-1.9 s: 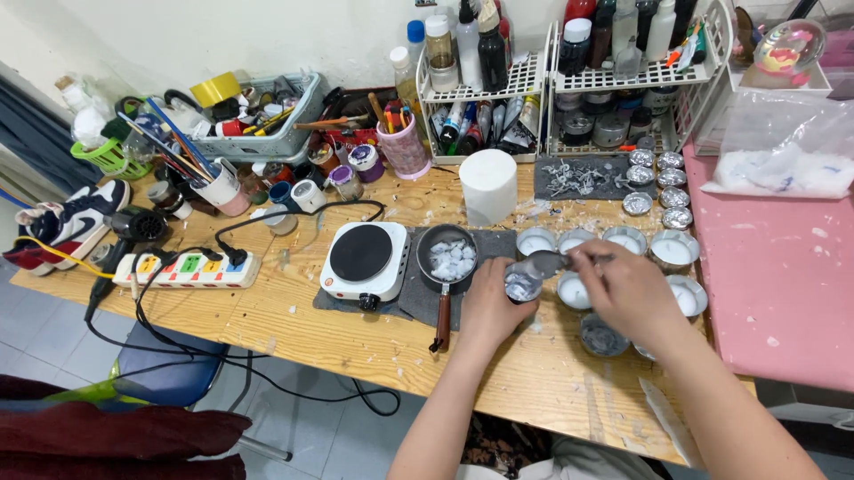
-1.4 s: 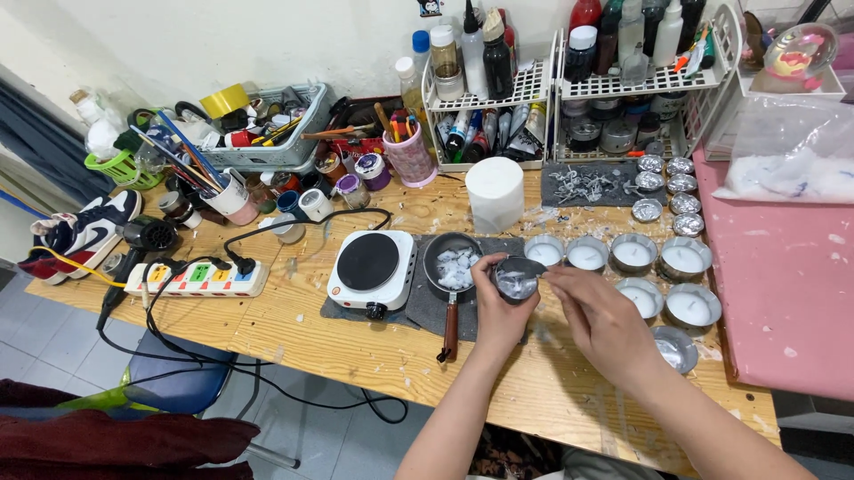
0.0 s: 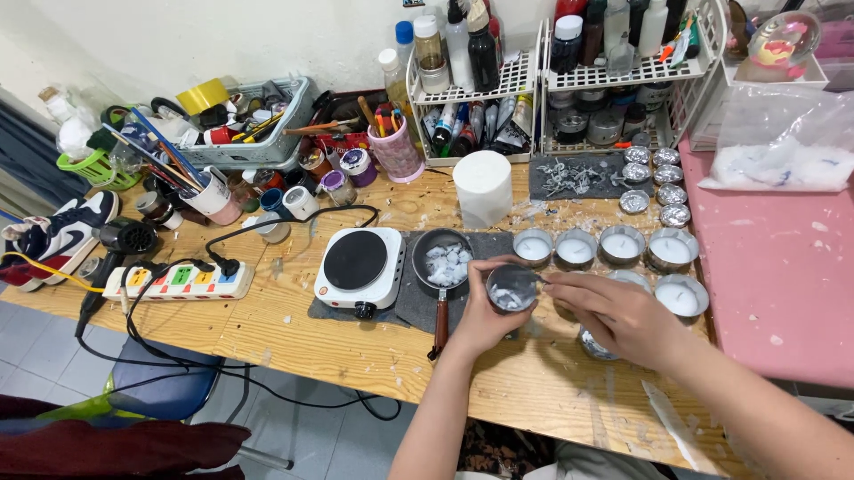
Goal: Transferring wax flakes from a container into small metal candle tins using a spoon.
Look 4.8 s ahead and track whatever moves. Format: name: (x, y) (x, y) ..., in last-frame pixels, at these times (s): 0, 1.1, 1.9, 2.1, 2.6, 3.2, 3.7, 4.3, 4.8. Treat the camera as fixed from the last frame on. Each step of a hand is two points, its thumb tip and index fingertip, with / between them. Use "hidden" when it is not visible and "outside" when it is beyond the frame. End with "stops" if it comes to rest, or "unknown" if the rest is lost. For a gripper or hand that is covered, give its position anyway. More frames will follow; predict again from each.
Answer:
metal spoon: (544, 281) (532, 303) (549, 287) (561, 288) (576, 273) (571, 265) (474, 240) (498, 232) (535, 241)
small metal tin with wax scraps: (511, 289) (512, 312) (518, 295) (519, 291) (528, 287) (517, 280) (535, 304) (543, 297) (529, 283)
left hand: (537, 310)/(505, 265) (486, 273)/(524, 287) (492, 271)/(523, 277) (494, 274)/(521, 272) (505, 281)/(517, 263) (488, 274)/(506, 261) (509, 274)/(537, 281) (526, 280)/(534, 274) (479, 270)/(472, 258)
right hand: (572, 312)/(549, 288) (579, 326)/(530, 310) (577, 312)/(557, 292) (576, 293)/(561, 284) (589, 262)/(574, 269) (594, 249)/(573, 258) (492, 258)/(475, 246) (510, 231)/(499, 226) (554, 233)/(538, 231)

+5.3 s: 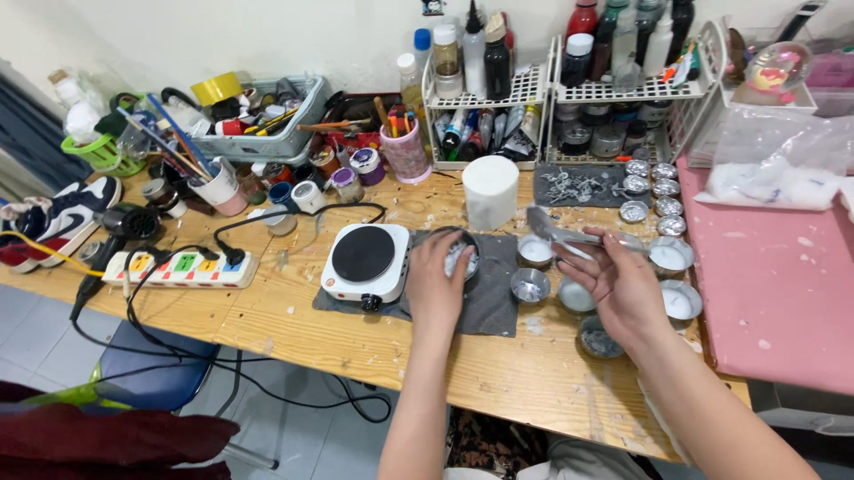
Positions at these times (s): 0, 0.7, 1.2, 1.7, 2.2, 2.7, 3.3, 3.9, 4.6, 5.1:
metal spoon: (582, 237) (597, 247) (602, 247) (637, 233) (665, 229) (572, 275) (580, 267) (565, 270) (569, 267) (569, 255)
small metal tin with wax scraps: (528, 287) (528, 287) (528, 287) (532, 278) (534, 266) (536, 277) (541, 283) (524, 267) stops
left hand: (466, 251)/(455, 236) (564, 278)/(568, 266) (541, 265)/(542, 253) (548, 296)/(514, 260) (551, 285)/(530, 237) (549, 296)/(534, 249) (557, 305)/(542, 257) (547, 281)/(516, 242) (534, 278)/(507, 247) (531, 278)/(504, 251)
right hand: (614, 235)/(587, 233) (632, 253)/(606, 246) (632, 254)/(612, 246) (673, 232)/(652, 226) (703, 233)/(683, 229) (594, 307)/(561, 279) (592, 264)/(578, 260) (579, 275)/(571, 261) (591, 254)/(566, 264) (586, 241)/(568, 257)

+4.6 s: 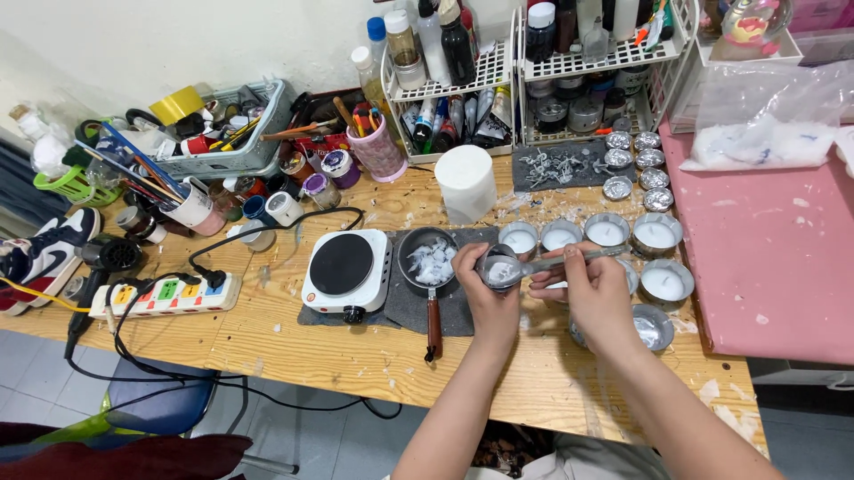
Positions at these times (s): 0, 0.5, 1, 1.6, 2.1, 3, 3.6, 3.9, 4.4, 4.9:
metal spoon: (550, 261) (551, 246) (544, 249) (602, 239) (585, 263) (586, 265) (593, 259) (594, 262) (582, 266) (612, 245)
small metal tin with wax scraps: (499, 269) (503, 268) (490, 265) (525, 290) stops
left hand: (517, 275)/(483, 248) (514, 275)/(480, 252) (513, 276)/(467, 249) (545, 315)/(513, 264) (521, 275)/(489, 243) (523, 269)/(501, 272) (438, 256)/(436, 239) (465, 251)/(458, 238) (501, 255)/(498, 249) (464, 255)/(450, 239)
right hand: (571, 247)/(547, 258) (566, 231)/(549, 249) (564, 231)/(544, 243) (622, 225)/(602, 232) (599, 254)/(584, 255) (598, 261)/(586, 259) (612, 252)/(596, 252) (608, 254)/(592, 253) (593, 261)/(581, 256) (627, 240)/(612, 237)

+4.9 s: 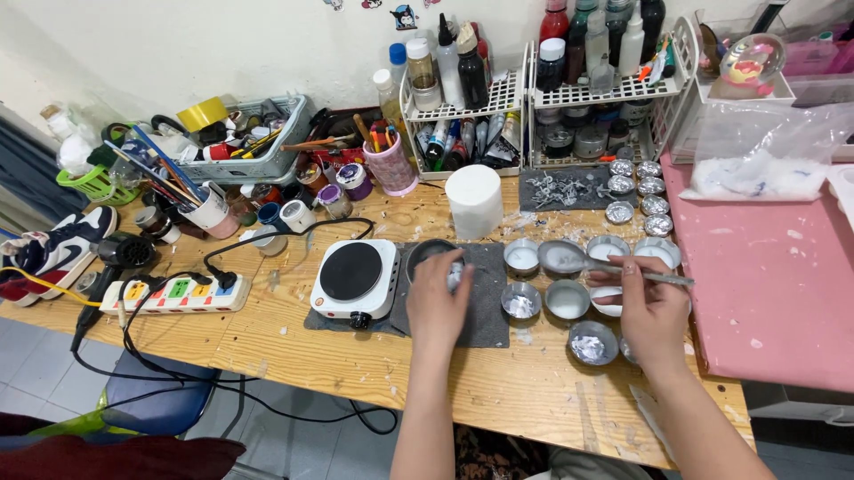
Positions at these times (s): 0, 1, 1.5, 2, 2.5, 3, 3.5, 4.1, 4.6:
metal spoon: (611, 268) (647, 254) (659, 256) (637, 250) (611, 230) (655, 290) (614, 252) (604, 270) (593, 277)
small metal tin with solid white wax: (566, 301) (565, 297) (539, 269) (535, 261) (534, 256) (536, 263) (525, 253) stops
left hand: (470, 270)/(457, 253) (568, 325)/(561, 280) (558, 290)/(537, 245) (560, 281)/(532, 236) (559, 280)/(531, 234) (562, 282)/(541, 239) (552, 276)/(524, 229) (515, 246)/(521, 226) (511, 241)/(532, 231)
right hand: (626, 264)/(611, 260) (686, 250)/(651, 247) (694, 253)/(662, 247) (664, 255)/(652, 249) (643, 258)/(626, 241) (618, 274)/(595, 266) (582, 247)/(568, 250) (576, 268)/(566, 247) (576, 273)/(582, 265)

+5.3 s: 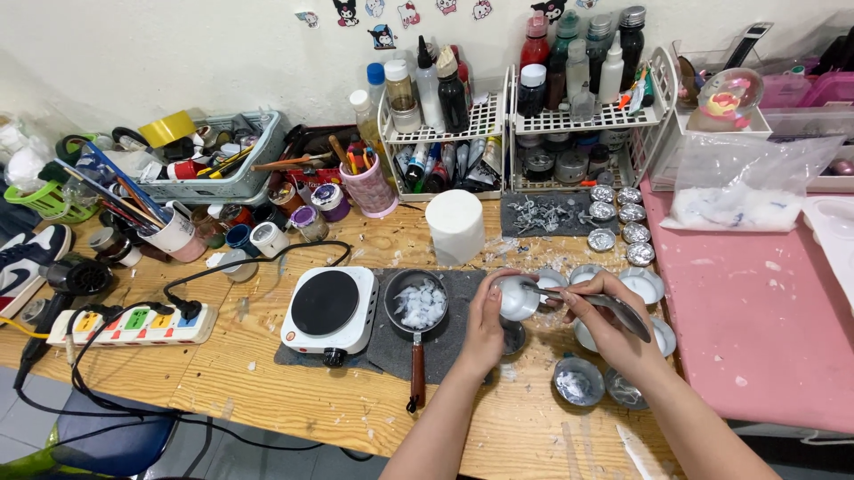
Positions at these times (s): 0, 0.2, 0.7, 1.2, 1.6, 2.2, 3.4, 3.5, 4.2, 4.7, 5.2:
metal spoon: (594, 300) (592, 300) (570, 328) (570, 341) (566, 337) (580, 304) (578, 335) (582, 327) (526, 378) (571, 358) (577, 322)
small metal tin with solid white wax: (515, 297) (514, 299) (509, 292) (503, 289) (504, 298) (508, 310) (507, 309) (507, 309) (511, 311) (507, 308) (507, 318)
left hand: (494, 287)/(517, 275) (492, 286)/(514, 276) (485, 282)/(506, 269) (467, 282)/(494, 264) (468, 281)/(499, 275) (481, 281)/(510, 291) (479, 284)/(509, 289) (478, 284)/(509, 290) (479, 285)/(514, 295) (476, 284)/(507, 285) (482, 291)/(513, 300)
right hand: (569, 298)/(573, 299) (569, 300)/(571, 301) (548, 319)/(550, 310) (554, 332)/(556, 321) (553, 329)/(553, 317) (565, 302)/(565, 305) (560, 328)/(558, 317) (563, 322)/(559, 314) (526, 367)/(517, 344) (552, 355)/(542, 327) (555, 319)/(548, 310)

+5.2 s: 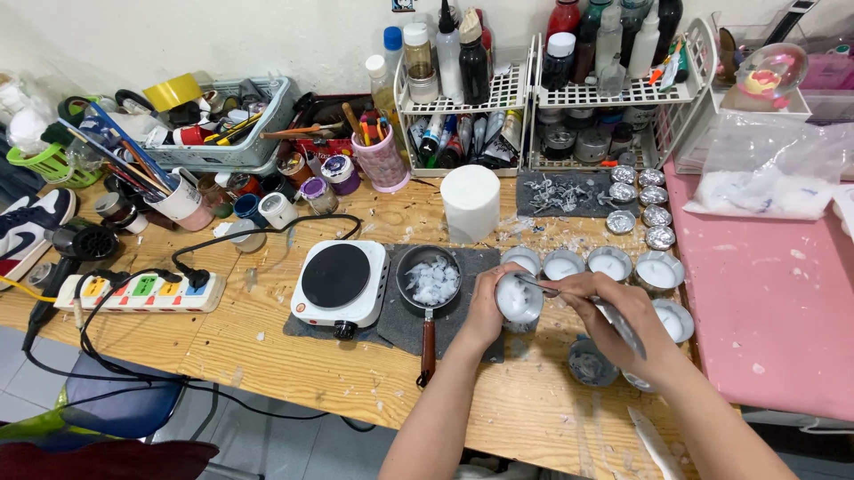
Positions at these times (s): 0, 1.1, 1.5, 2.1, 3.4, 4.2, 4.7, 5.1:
metal spoon: (595, 303) (606, 329) (595, 319) (546, 364) (585, 320) (605, 335) (594, 323) (587, 334)
small metal tin with solid white wax: (519, 297) (523, 295) (513, 304) (519, 303) (527, 314) (509, 292) (520, 274) (519, 270)
left hand: (495, 269)/(526, 279) (496, 267)/(527, 275) (497, 272)/(526, 283) (499, 274)/(526, 288) (513, 281)/(536, 295) (484, 266)/(518, 274) (487, 262)/(512, 249) (499, 261)/(510, 235)
right hand: (571, 299)/(565, 290) (575, 318)/(579, 305) (575, 313)/(563, 304) (539, 350)/(532, 335) (574, 329)/(543, 300) (580, 319)/(578, 310) (570, 313)/(576, 306) (566, 312)/(569, 306)

